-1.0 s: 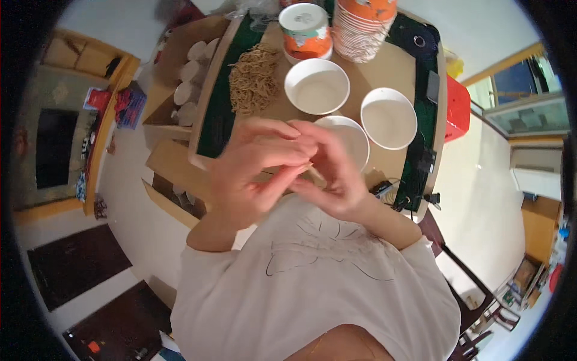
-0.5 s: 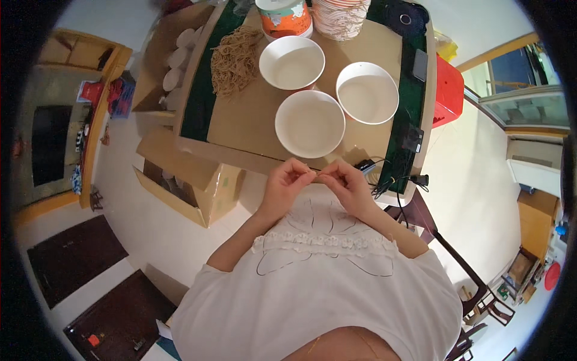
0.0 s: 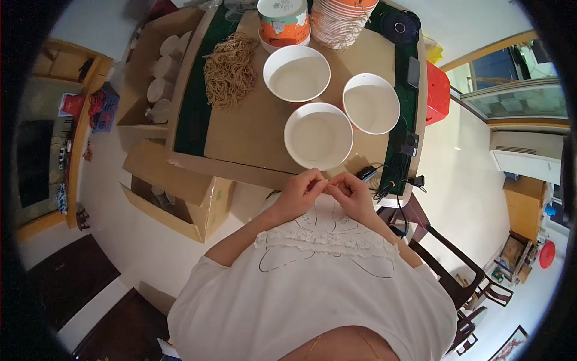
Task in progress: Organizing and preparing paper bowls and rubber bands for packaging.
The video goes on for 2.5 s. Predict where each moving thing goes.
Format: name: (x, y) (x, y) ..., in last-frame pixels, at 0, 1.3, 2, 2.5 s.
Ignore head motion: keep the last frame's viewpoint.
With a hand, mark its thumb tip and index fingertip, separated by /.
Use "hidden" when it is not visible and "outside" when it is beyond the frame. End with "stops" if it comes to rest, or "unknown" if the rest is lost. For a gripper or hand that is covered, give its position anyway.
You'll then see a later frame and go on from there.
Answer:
tan string-like band: (328, 184) (347, 175) (341, 160) (337, 150)
left hand: (322, 182)/(319, 186) (342, 161)/(340, 158) (339, 153)/(340, 154) (337, 147)/(336, 148)
right hand: (329, 187)/(330, 186) (349, 161)/(347, 161) (341, 164)/(338, 156) (343, 147)/(340, 142)

